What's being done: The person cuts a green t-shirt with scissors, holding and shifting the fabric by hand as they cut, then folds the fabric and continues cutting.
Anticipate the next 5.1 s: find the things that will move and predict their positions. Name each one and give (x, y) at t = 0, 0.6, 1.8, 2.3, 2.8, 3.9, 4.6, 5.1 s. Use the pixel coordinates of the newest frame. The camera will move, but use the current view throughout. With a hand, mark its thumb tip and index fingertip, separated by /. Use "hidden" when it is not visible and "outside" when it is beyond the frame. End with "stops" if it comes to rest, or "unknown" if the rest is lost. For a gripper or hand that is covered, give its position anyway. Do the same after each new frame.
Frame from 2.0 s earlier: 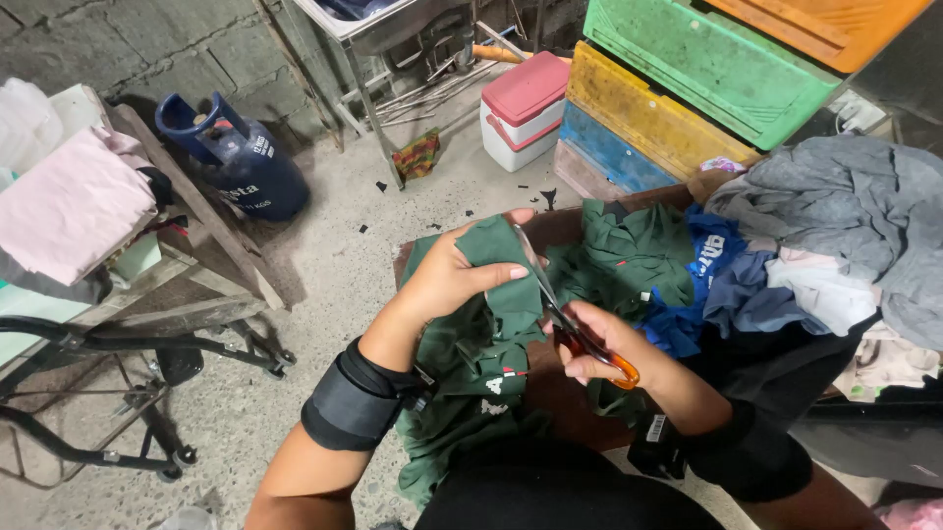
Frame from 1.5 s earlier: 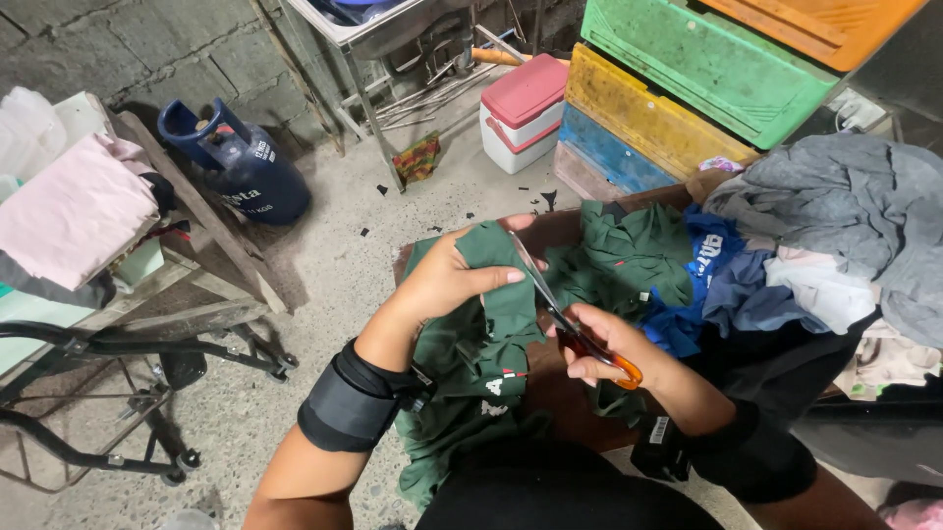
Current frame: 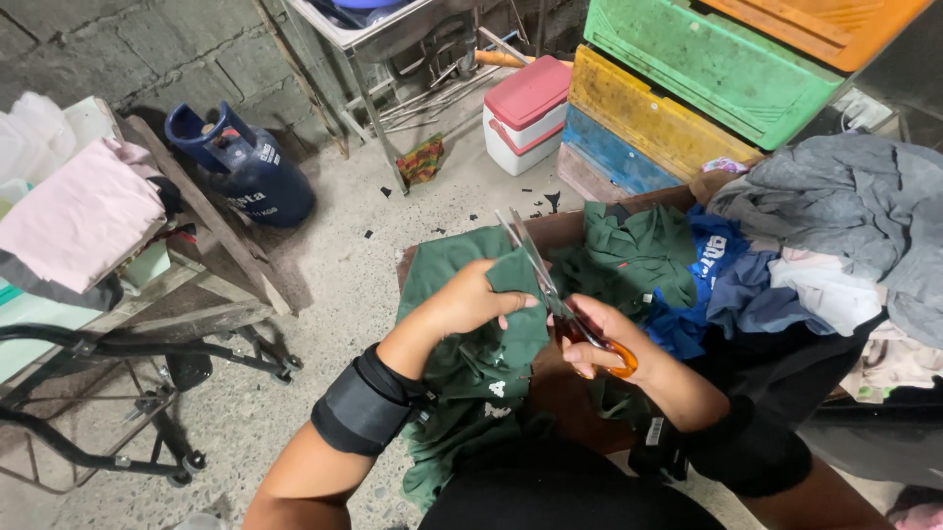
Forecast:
orange-handled scissors: (558, 303) (595, 261) (572, 247) (587, 239) (594, 236) (572, 299) stops
left hand: (533, 305)/(547, 272) (534, 294)/(546, 276) (525, 254)/(536, 241) (539, 313)/(544, 313) (549, 313)/(556, 296) (522, 245)/(519, 237) (520, 253)/(514, 239) (517, 252)/(509, 235)
right hand: (564, 355)/(553, 326) (579, 306)/(577, 277) (542, 308)/(556, 259) (559, 291)/(570, 251) (563, 289)/(574, 243) (563, 345)/(572, 299) (553, 339)/(568, 287) (557, 339)/(566, 304)

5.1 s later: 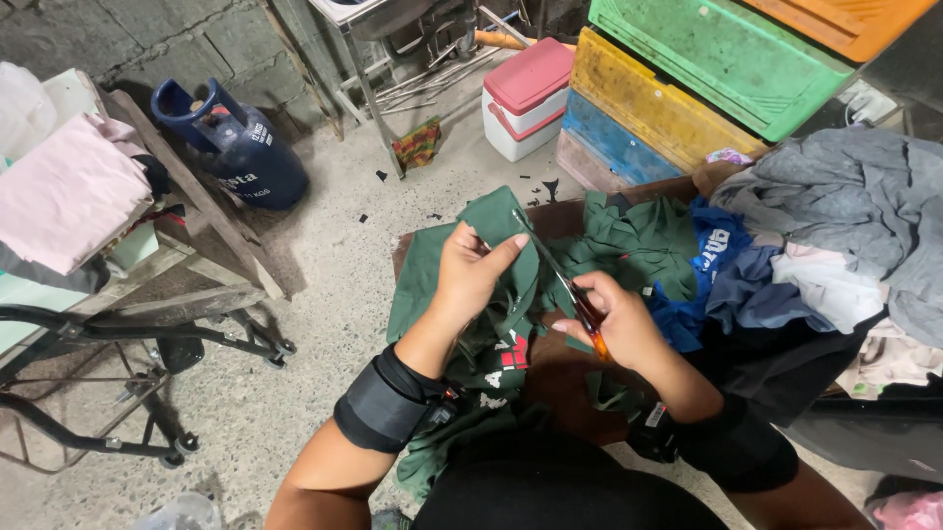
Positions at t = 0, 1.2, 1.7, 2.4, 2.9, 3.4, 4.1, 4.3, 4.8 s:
orange-handled scissors: (569, 287) (570, 304) (570, 305) (565, 307) (560, 306) (563, 314) (566, 302) (568, 302) (601, 258)
green t-shirt: (489, 339) (479, 346) (479, 348) (473, 355) stops
left hand: (521, 240)/(513, 222) (526, 262)/(535, 242) (525, 263)/(535, 248) (520, 265)/(530, 245) (522, 271)/(531, 252) (523, 277)/(533, 262) (528, 273)/(538, 262) (531, 272)/(543, 258) (514, 267)/(495, 287)
right hand: (559, 329)/(569, 293) (583, 369)/(562, 327) (583, 372)/(557, 323) (576, 367)/(557, 330) (568, 366)/(551, 323) (569, 371)/(558, 333) (578, 359)/(564, 330) (580, 363)/(556, 326) (584, 305)/(580, 274)

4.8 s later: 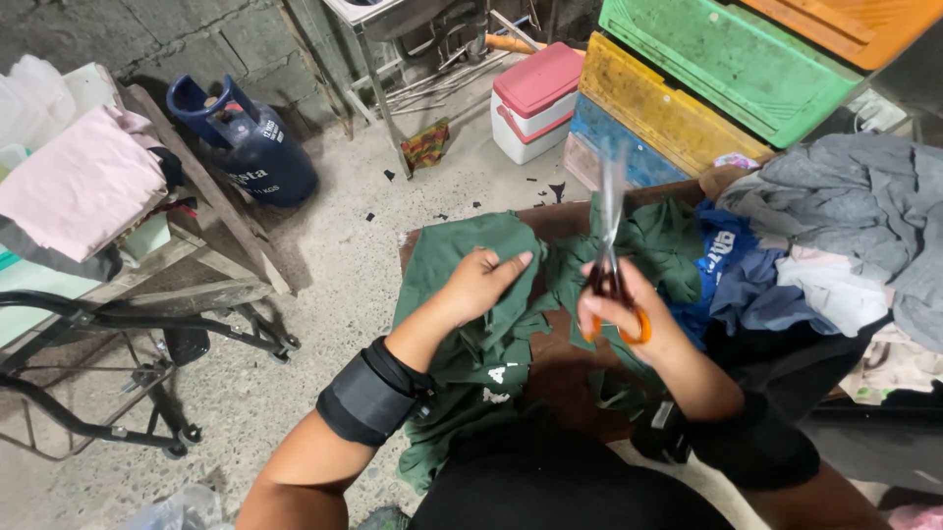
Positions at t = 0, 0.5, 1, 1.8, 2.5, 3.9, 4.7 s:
orange-handled scissors: (609, 258) (586, 216) (798, 158) (575, 291) (879, 157) (659, 214) (617, 303)
green t-shirt: (480, 353) (490, 357) (456, 384) (475, 390) (514, 380) (559, 354) (532, 346)
left hand: (521, 265)/(502, 284) (542, 255)/(553, 253) (483, 343)/(497, 341) (551, 306)/(558, 306) (536, 306)/(515, 322) (606, 282)/(608, 235) (572, 258)/(558, 216)
right hand: (591, 304)/(587, 273) (549, 271)/(568, 234) (748, 173)/(796, 157) (554, 329)/(565, 270) (820, 191)/(855, 165) (629, 263)/(641, 210) (617, 360)/(612, 318)

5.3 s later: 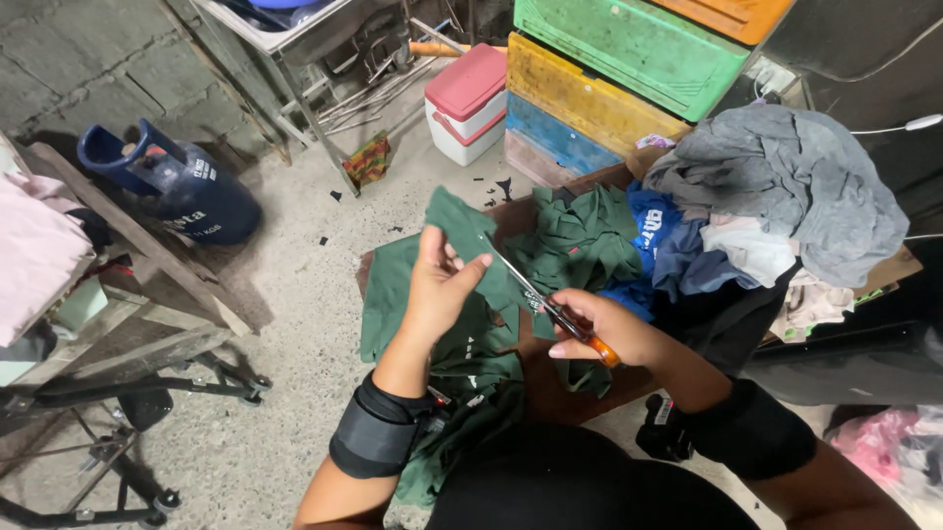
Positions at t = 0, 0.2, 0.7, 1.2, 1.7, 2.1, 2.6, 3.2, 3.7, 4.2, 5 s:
orange-handled scissors: (547, 305) (541, 295) (541, 287) (542, 282) (545, 287) (557, 300) (561, 299) (552, 305) (549, 307) (539, 305) (538, 282)
left hand: (487, 261)/(467, 225) (496, 266)/(478, 219) (502, 264)/(481, 227) (509, 268)/(492, 215) (493, 244)/(473, 187) (498, 248)/(491, 169) (499, 247)/(496, 203) (499, 269)/(502, 220) (503, 276)/(510, 236) (501, 286)/(508, 246) (514, 300)/(491, 281)
right hand: (554, 356)/(547, 316) (548, 347)/(542, 309) (550, 343)/(544, 302) (552, 340)/(544, 302) (557, 343)/(546, 305) (574, 358)/(549, 316) (578, 357)/(551, 317) (569, 359)/(548, 323) (564, 359)/(547, 326) (565, 360)/(547, 330) (568, 340)/(541, 308)

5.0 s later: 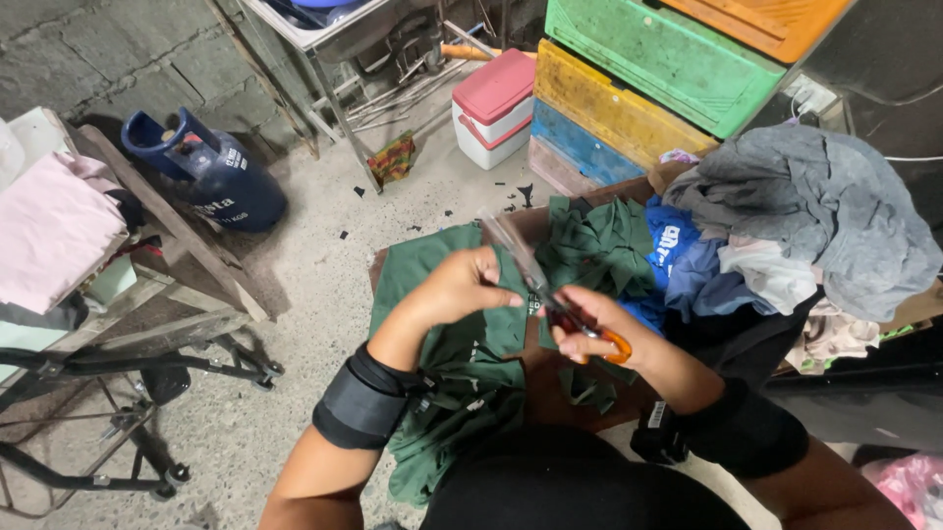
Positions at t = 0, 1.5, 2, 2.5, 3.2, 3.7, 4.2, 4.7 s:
orange-handled scissors: (541, 287) (564, 241) (657, 264) (658, 272) (711, 251) (684, 260) (622, 293) (761, 208)
green t-shirt: (469, 371) (475, 368) (477, 364) (476, 374) (489, 372) (490, 374) (475, 389) (475, 386)
left hand: (516, 303)/(495, 282) (461, 231)/(469, 213) (427, 238)/(447, 229) (469, 303)/(488, 309) (546, 319)/(558, 312) (531, 329)/(551, 297) (521, 316)/(528, 306) (497, 329)/(507, 322)
right hand: (566, 347)/(542, 313) (544, 301)/(548, 258) (629, 323)/(631, 283) (628, 326)/(632, 280) (672, 320)/(664, 267) (652, 323)/(651, 274) (608, 339)/(611, 293) (687, 253)/(721, 223)

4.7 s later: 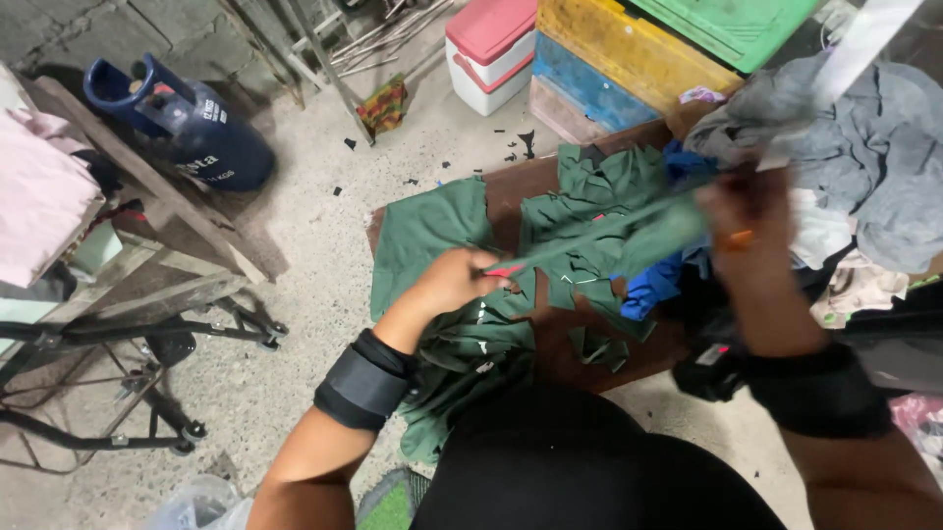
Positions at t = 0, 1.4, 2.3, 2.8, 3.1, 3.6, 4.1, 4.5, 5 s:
orange-handled scissors: (788, 140) (652, 233) (780, 103) (821, 125) (653, 228) (640, 203) (698, 172) (669, 221) (564, 206)
green t-shirt: (479, 346) (488, 368) (499, 383) (506, 383) (524, 376) (505, 373) (467, 351) (459, 353) (452, 351)
left hand: (500, 286)/(509, 278) (506, 313)/(505, 306) (519, 328)/(526, 324) (516, 308)/(515, 321) (575, 301)/(597, 281) (554, 320)/(564, 296) (472, 292)/(485, 288) (460, 275)/(467, 265) (485, 261)/(491, 246)
right hand: (703, 195)/(742, 160) (637, 251)/(641, 211) (725, 134)/(750, 105) (801, 145)/(789, 130) (650, 286)/(643, 233) (622, 258)/(618, 209) (669, 226)/(673, 186) (646, 258)/(653, 227) (561, 252)/(559, 207)

